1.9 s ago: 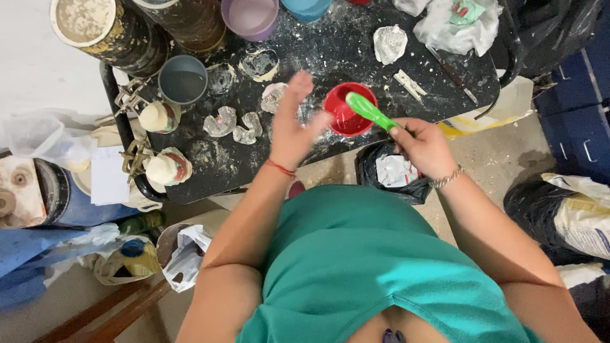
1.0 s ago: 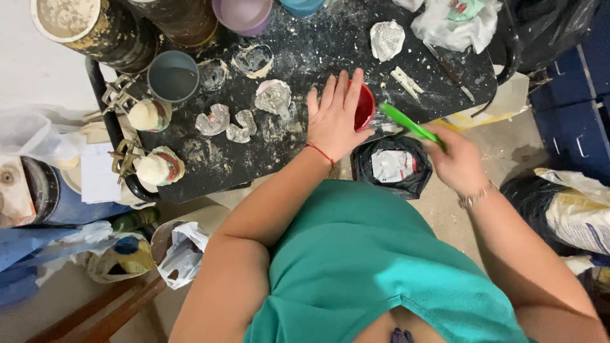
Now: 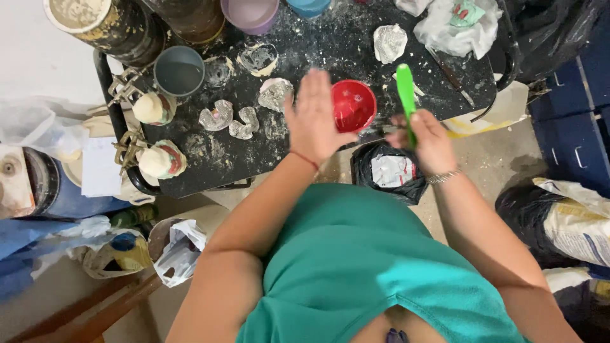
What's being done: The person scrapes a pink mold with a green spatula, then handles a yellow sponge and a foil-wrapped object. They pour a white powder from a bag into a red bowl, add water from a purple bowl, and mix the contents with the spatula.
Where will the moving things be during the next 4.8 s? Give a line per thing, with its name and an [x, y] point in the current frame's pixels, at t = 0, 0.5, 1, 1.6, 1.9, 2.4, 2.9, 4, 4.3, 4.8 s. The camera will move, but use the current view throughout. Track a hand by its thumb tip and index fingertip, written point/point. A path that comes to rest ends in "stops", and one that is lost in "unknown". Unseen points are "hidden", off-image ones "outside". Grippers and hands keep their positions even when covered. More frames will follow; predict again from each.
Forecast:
red mixing bowl: [351, 106] [349, 109] [357, 138] [461, 162] [520, 182] [551, 174] [569, 144] [603, 106] [580, 128] [600, 135]
green spatula: [408, 101] [389, 94] [354, 158] [478, 170] [527, 175] [559, 181] [564, 158] outside [572, 157] [597, 155]
left hand: [359, 134]/[327, 70] [329, 117]/[329, 83] [343, 105]/[365, 107] [468, 154]/[478, 131] [519, 165]/[536, 145] [559, 152]/[565, 136] [577, 126]/[586, 105] [585, 63]/outside [580, 85]/[583, 97] [597, 147]/outside
right hand: [413, 114]/[398, 120] [387, 113]/[383, 117] [365, 162]/[359, 153] [493, 194]/[494, 191] [534, 206]/[528, 190] [560, 213]/[555, 197] [563, 191]/[558, 186] [583, 182]/[596, 158] [570, 177]/[570, 159] [581, 184]/[604, 162]

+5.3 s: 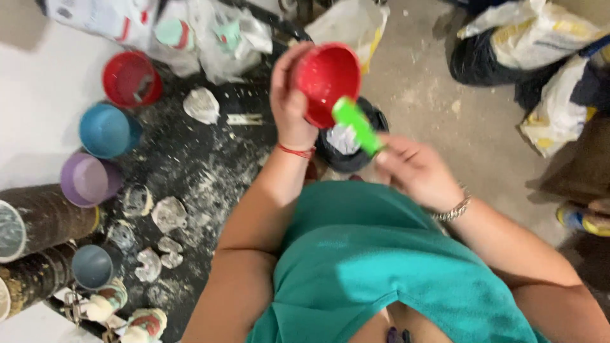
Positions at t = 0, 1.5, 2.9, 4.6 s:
red mixing bowl: [326, 84] [213, 184] [209, 191] [209, 191]
green spatula: [359, 127] [219, 147] [235, 155] [235, 155]
white Avagel powder bag: [105, 17] hidden hidden [42, 4]
left hand: [302, 95]/[304, 52] [206, 208]/[201, 198] [292, 150]/[295, 133] outside
right hand: [379, 159]/[366, 141] [228, 160]/[228, 166] [272, 204]/[255, 153] [328, 110]/[326, 109]

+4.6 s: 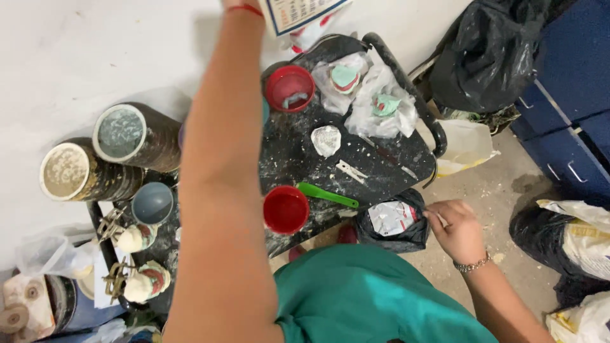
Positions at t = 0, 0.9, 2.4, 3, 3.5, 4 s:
white Avagel powder bag: [313, 31] [292, 215] [336, 187] stops
left hand: [336, 1]/outside [193, 198]/[163, 223] [267, 199]/[273, 193] [263, 199]/[270, 193] [264, 199]/[262, 201] [265, 198]/[269, 189]
right hand: [426, 213]/[426, 212] [294, 257]/[293, 202] [362, 213]/[376, 176] stops

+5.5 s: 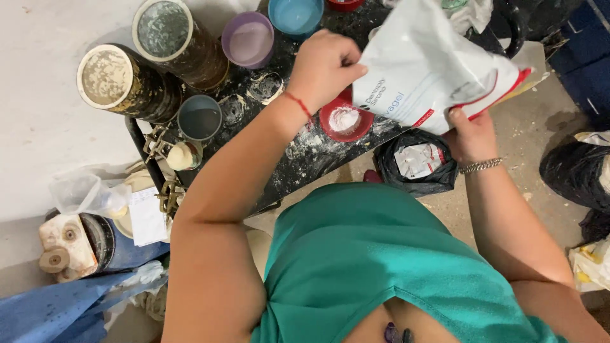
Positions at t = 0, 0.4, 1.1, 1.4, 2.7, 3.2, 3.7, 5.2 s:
white Avagel powder bag: [429, 71] [455, 70] [519, 15] outside [321, 67] [325, 67] [339, 47] [341, 29]
white clothespin: hidden hidden hidden [416, 79] [416, 79] [416, 79] [416, 79] [317, 27]
left hand: [365, 66]/[354, 72] [441, 28]/[428, 33] [487, 2]/outside outside [309, 51]/[299, 48] [310, 45]/[307, 48] [305, 45]/[299, 55] [308, 33]/[307, 42]
right hand: [451, 111]/[454, 90] [443, 128]/[431, 108] [453, 80]/[428, 61] [377, 54]/[361, 48] [307, 31]/[309, 34] [315, 43]/[322, 40] unknown

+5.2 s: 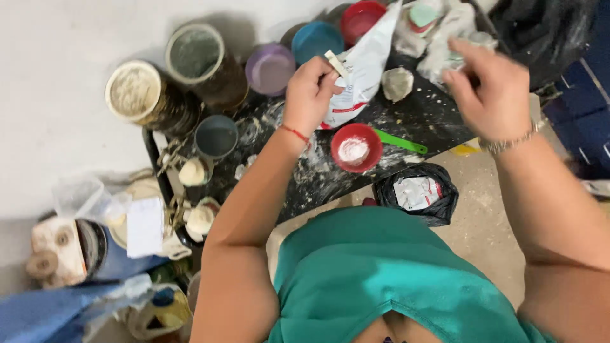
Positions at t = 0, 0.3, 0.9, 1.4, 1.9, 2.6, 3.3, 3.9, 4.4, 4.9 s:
red mixing bowl: [356, 148] [356, 148] [356, 148] [358, 149] [326, 166] [271, 183] [323, 156] [327, 158] [327, 160] [322, 163]
white Avagel powder bag: [362, 71] [422, 8] outside hidden hidden [379, 1] hidden hidden hidden hidden
purple bowl: [271, 69] [271, 69] [271, 69] [271, 69] [271, 69] [277, 83] [343, 119] [344, 123] [340, 124] [335, 117]
left hand: [331, 71]/[330, 79] outside outside [332, 65]/[332, 60] [307, 172]/[311, 159] [248, 200]/[255, 184] [302, 166]/[310, 157] [305, 168]/[312, 153] [303, 171]/[311, 156] [299, 174]/[308, 160]
right hand: [450, 72]/[453, 42] [539, 135]/[545, 121] [562, 166]/[567, 154] [381, 159]/[379, 147] [350, 152]/[336, 152] [301, 107]/[304, 99] [372, 151]/[378, 135] [373, 154]/[382, 140] [371, 154]/[378, 140] [367, 147]/[377, 134]

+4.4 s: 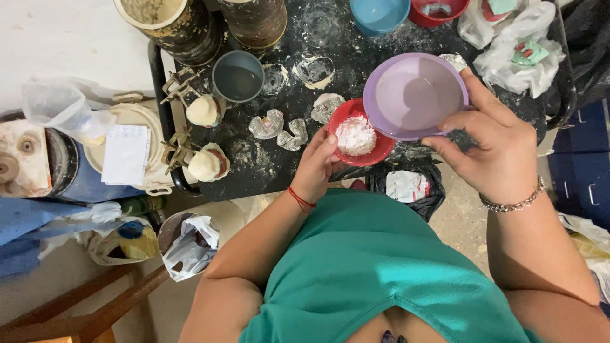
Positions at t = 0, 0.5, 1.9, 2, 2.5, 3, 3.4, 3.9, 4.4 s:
red mixing bowl: [361, 132] [356, 134] [341, 139] [352, 137] [392, 134] [394, 145] [389, 143] stops
green spatula: [426, 129] [426, 129] [418, 128] [430, 126] [410, 149] [406, 133] [408, 143] [396, 147] [410, 139]
purple bowl: [416, 96] [408, 85] [321, 12] stops
left hand: [334, 138]/[342, 123] [329, 140]/[337, 127] [314, 140]/[335, 121] [335, 144]/[351, 122] [369, 116]/[396, 116] [374, 117]/[403, 118] [369, 114]/[398, 118] [371, 116]/[398, 121] [372, 113]/[402, 122]
right hand: [426, 139]/[443, 126] [423, 130]/[440, 118] [428, 145]/[435, 135] [440, 138]/[448, 129] [434, 142]/[439, 153] [430, 124]/[437, 138] [433, 138]/[440, 156] [417, 137]/[424, 155] [434, 139]/[440, 151]

